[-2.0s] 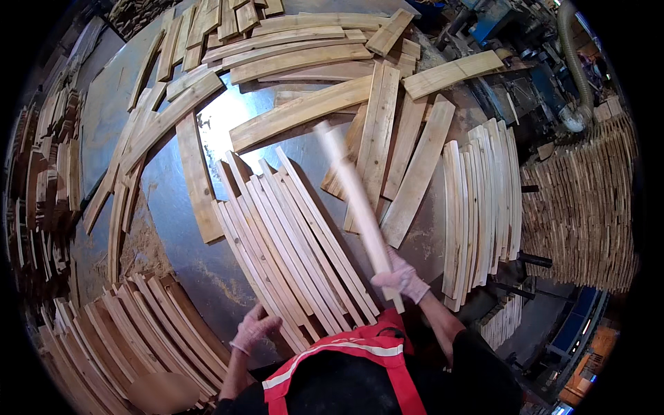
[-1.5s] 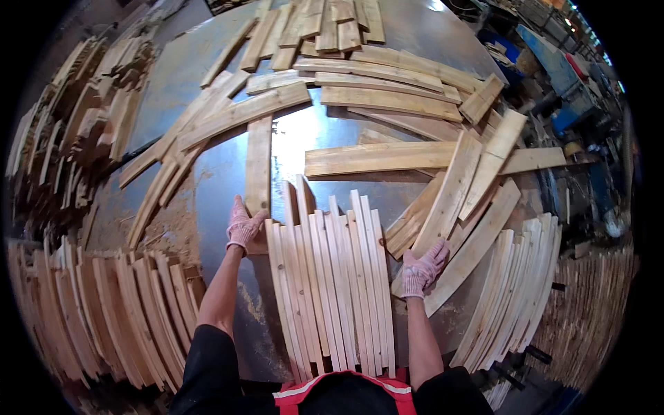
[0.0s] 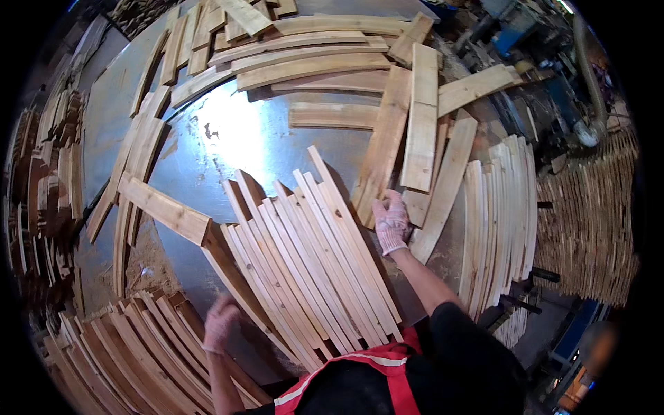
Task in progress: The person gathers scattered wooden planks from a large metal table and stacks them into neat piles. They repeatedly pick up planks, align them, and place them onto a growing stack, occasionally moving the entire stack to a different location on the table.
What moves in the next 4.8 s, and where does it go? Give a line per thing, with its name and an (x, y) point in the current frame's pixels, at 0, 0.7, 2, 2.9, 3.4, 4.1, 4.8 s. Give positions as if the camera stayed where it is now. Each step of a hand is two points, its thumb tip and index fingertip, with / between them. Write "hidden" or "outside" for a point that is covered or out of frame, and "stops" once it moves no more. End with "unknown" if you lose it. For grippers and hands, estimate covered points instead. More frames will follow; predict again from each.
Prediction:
wide wooden plank: (164, 209) (163, 223) (279, 271) hidden hidden hidden hidden
yellowish wooden plank: (386, 143) (371, 246) (371, 246) (371, 246) (367, 237) (359, 248) (363, 263)
reddish-brown knotty plank: (363, 182) (381, 142) (239, 197) (211, 257) (233, 280) (196, 324) (277, 282)
wide pale plank: (421, 116) (421, 116) (284, 123) (202, 190) stops
left hand: (236, 312)/(237, 299) (164, 240)/(176, 231) (266, 255)/(238, 241) (218, 260)/(219, 252) (242, 294)/(241, 284) (210, 303)/(220, 294) (268, 277)/(272, 275)
right hand: (375, 201)/(387, 194) (394, 189)/(398, 181) (317, 161)/(325, 161) (393, 235)/(400, 253) (377, 263)/(387, 280) (366, 240)/(365, 239) (340, 222)/(317, 189)

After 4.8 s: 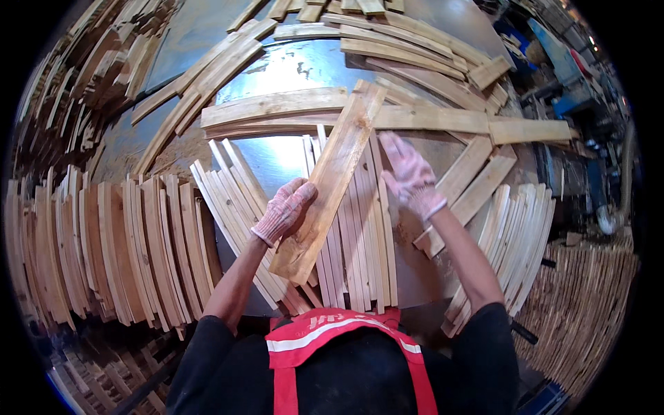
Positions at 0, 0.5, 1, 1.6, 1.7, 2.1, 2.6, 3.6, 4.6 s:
small bundle of planks: (237, 207) (237, 207) (265, 222) (263, 223) (258, 221) (256, 218) (267, 247) hidden hidden
reddish-brown knotty plank: (332, 182) (364, 216) (383, 210) (387, 201) (392, 178) (339, 120) (267, 190) hidden hidden
pinkish wooden plank: (462, 171) (462, 171) (462, 171) (462, 171) (462, 171) (462, 171) (462, 171) (462, 171) (381, 131)
left hand: (312, 190)/(314, 193) (272, 182)/(260, 166) (247, 207)/(236, 209) (239, 219)/(230, 215) (235, 219)/(226, 218) (233, 194)/(198, 199) (252, 205)/(233, 198) (240, 255)/(218, 246) (262, 229)/(263, 227)
right hand: (390, 171)/(386, 135) (416, 207)/(409, 182) (372, 253)/(401, 243) (378, 257)/(404, 243) (386, 237)/(410, 217) (340, 177)/(351, 169) (261, 227)/(288, 217) (507, 306)/(513, 299) (429, 171)/(438, 141)

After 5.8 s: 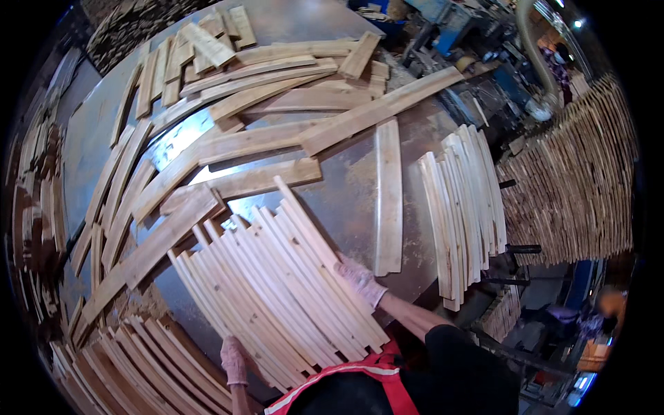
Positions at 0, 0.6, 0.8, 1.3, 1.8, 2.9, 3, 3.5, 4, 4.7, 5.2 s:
long pale plank: (389, 197) (389, 199) (380, 233) (416, 293) (488, 251) hidden hidden hidden hidden hidden hidden
pinkish wooden plank: (324, 249) (353, 253) stops
long light wooden plank: hidden hidden hidden hidden hidden (437, 77) (437, 77) (437, 77) (344, 84) (313, 70) (361, 159)
long tan plank: hidden hidden hidden hidden (459, 130) (388, 100) (383, 103) (361, 107) (345, 57) (327, 66) (327, 66)
left hand: (231, 340)/(233, 339) (185, 302)/(195, 299) (193, 307)/(189, 302) (361, 297)/(361, 246) (457, 287)/(441, 274) (354, 129)/(347, 103) (357, 129)/(351, 105) (345, 143)/(346, 111) (303, 91)/(276, 74) (204, 272)/(177, 271) (166, 232)/(152, 257)
right hand: (335, 265)/(337, 252) (375, 219)/(400, 199) (381, 260)/(396, 229) (424, 309)/(422, 283) (479, 267)/(483, 257) (505, 257)/(499, 252) (515, 258)/(512, 254) (449, 179)/(435, 170) (343, 86)/(342, 87) (325, 106)/(339, 73) (369, 219)/(371, 187)

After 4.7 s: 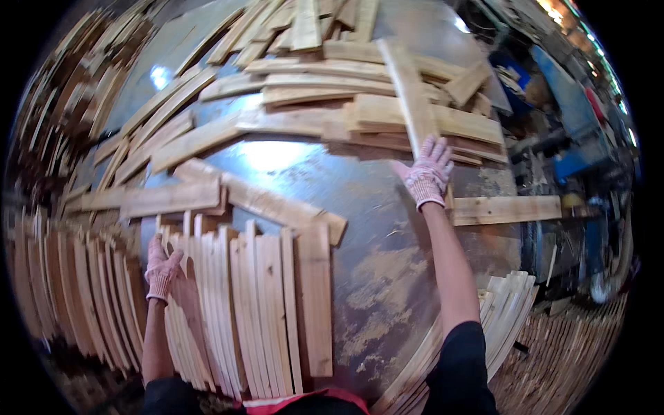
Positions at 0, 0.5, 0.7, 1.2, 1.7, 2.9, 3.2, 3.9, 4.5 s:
large bundle of planks: (230, 306) (230, 306) (230, 306) (230, 306) (231, 317) (201, 336) (201, 336) (195, 310) (172, 313)
pinkish wooden plank: (314, 299) (314, 299) (314, 299) (319, 309) (300, 324) hidden hidden hidden hidden
long light wooden plank: (415, 109) (405, 236) (364, 286) (360, 291) (340, 294) hidden hidden hidden hidden
pair of wooden planks: (171, 199) (179, 197) (179, 183) (132, 249) (168, 305) hidden hidden hidden hidden
pale wooden plank: hidden hidden hidden hidden (269, 317) (210, 347) (405, 350) (344, 352) (344, 352)
left hand: (180, 252)/(160, 234) (175, 189)/(155, 200) (171, 176)/(159, 192) (109, 227)/(118, 227) (168, 306)/(168, 295) (163, 300)/(166, 292) (163, 298)/(168, 292) (160, 272)/(180, 272) (141, 272)/(164, 269)
right hand: (398, 164)/(436, 135) (356, 314)/(386, 283) (318, 359)/(346, 326) (315, 366)/(321, 349) (309, 359)/(330, 328) (218, 326)/(226, 295) (420, 310)/(431, 299) (309, 297)/(311, 287) (325, 281)/(320, 263)

